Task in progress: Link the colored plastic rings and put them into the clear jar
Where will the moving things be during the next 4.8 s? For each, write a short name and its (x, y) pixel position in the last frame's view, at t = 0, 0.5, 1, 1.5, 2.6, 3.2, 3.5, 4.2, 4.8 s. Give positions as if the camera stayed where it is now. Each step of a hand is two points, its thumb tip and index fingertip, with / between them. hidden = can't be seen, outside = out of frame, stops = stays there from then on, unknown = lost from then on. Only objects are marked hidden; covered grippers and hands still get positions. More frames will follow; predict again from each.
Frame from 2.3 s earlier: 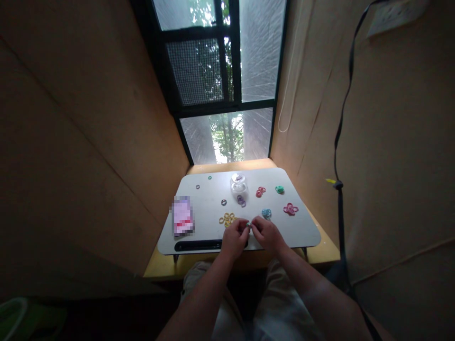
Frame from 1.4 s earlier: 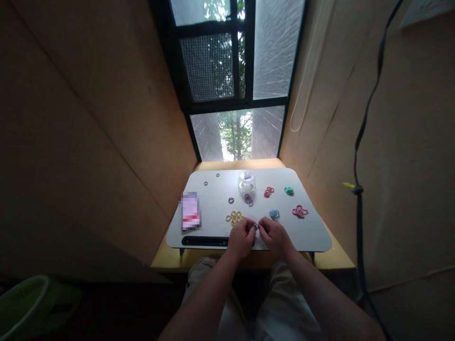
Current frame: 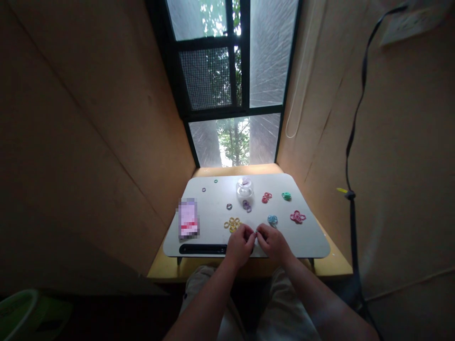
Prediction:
left hand: (254, 234)/(252, 237) (255, 235)/(255, 234) (254, 236)/(255, 235) (254, 235)/(255, 235) (254, 235)/(253, 238) (253, 234)/(252, 234) (254, 234)/(253, 233) (254, 234)/(253, 235) (253, 234)/(251, 227)

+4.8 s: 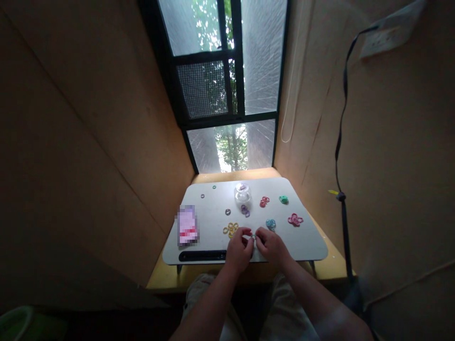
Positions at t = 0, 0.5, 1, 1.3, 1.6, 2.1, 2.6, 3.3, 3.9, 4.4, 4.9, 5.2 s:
left hand: (251, 239)/(250, 232) (251, 238)/(251, 239) (253, 238)/(252, 240) (253, 239)/(251, 242) (253, 239)/(251, 243) (253, 239)/(252, 243) (253, 239)/(254, 240) (255, 243)/(255, 238) (252, 239)/(254, 239) (251, 239)/(253, 231) (253, 240)/(255, 232) (253, 241)/(256, 235)

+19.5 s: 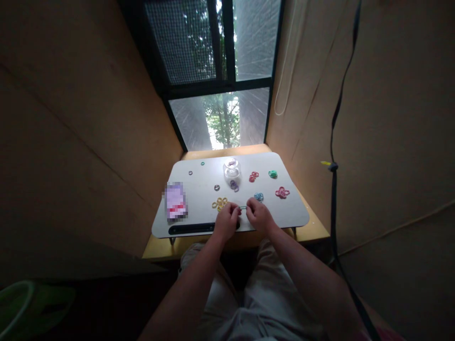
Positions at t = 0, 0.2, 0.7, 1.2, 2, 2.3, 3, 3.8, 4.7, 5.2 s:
small green ring: (243, 207) (243, 206) (245, 208) (245, 207) (247, 182) (271, 169) hidden hidden hidden hidden
small purple ring: (191, 172) (191, 172) (191, 172) (191, 172) (191, 172) (191, 172) (191, 172) (190, 172) (220, 191) (242, 205)
left hand: (238, 208)/(239, 210) (238, 206)/(237, 209) (240, 210)/(239, 213) (241, 212)/(241, 216) (247, 181)/(245, 183) (268, 169)/(269, 169) (270, 164)/(269, 165) (190, 174)/(191, 174) (226, 194)/(226, 194) (242, 209)/(242, 207)

